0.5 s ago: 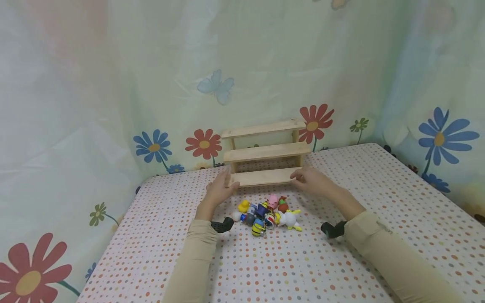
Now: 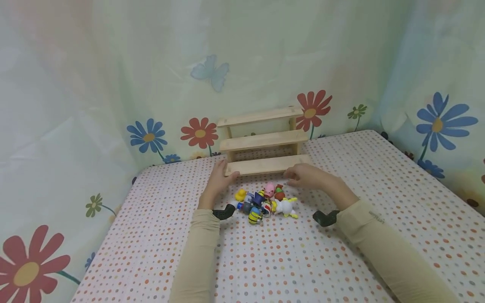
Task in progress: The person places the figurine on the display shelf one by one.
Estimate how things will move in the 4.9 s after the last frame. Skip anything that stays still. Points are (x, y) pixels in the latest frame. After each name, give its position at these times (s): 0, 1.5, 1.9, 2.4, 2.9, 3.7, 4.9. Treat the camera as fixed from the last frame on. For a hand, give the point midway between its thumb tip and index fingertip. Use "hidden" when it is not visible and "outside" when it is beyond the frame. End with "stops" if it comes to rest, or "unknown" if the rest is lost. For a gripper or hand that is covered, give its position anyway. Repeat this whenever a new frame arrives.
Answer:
brown fox figurine in green shirt: (279, 193) (280, 191) (279, 190) (285, 172) (294, 155) (303, 148) (303, 147)
right hand: (296, 180) (290, 191) (291, 192) (290, 177) (298, 151) (311, 146) (315, 143)

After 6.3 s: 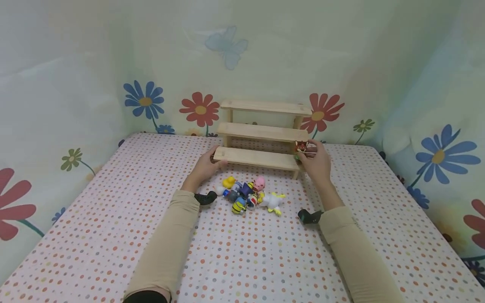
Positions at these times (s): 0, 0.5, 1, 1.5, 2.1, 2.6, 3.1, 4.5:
pink pig figurine: (259, 183) (259, 183) (259, 183) (259, 183) (259, 183) (257, 182) (255, 177) (226, 148)
right hand: (316, 145) (315, 146) (318, 143) (315, 134) (267, 175) (266, 185) (263, 178) (231, 149)

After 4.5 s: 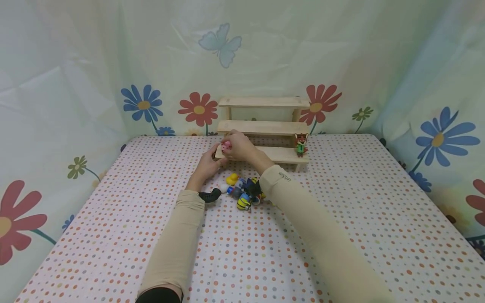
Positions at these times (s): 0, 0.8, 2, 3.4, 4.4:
yellow duck figurine: (232, 179) (232, 179) (232, 179) (235, 174) (227, 119)
right hand: (232, 147) (233, 147) (242, 180) (244, 175) (235, 119)

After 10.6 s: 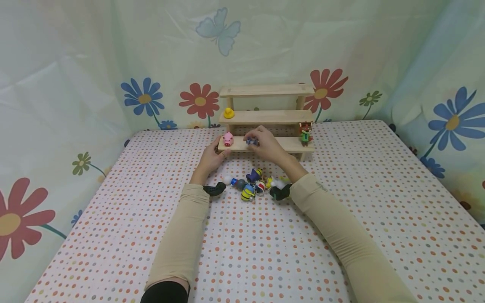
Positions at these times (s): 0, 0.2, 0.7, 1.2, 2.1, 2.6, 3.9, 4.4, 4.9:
small blue-gray figurine: (252, 141) (250, 141) (244, 136) (240, 137) stops
white and yellow rabbit figurine: (280, 183) (280, 183) hidden hidden hidden hidden (275, 178) (277, 171) (277, 167)
right hand: (257, 143) (257, 143) (249, 137) (248, 138) (244, 138) (248, 135) (287, 181) (287, 172) (286, 166)

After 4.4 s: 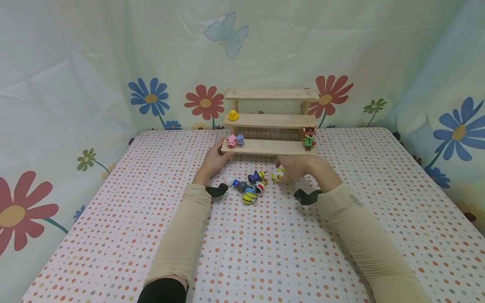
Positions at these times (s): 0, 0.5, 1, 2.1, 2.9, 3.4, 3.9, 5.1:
white and yellow rabbit figurine: (279, 174) (280, 170) (281, 172) (281, 171) (278, 170) (269, 150) (257, 137) (251, 139)
right hand: (289, 175) (289, 170) (291, 173) (291, 171) (287, 169) (279, 150) (267, 137) (261, 137)

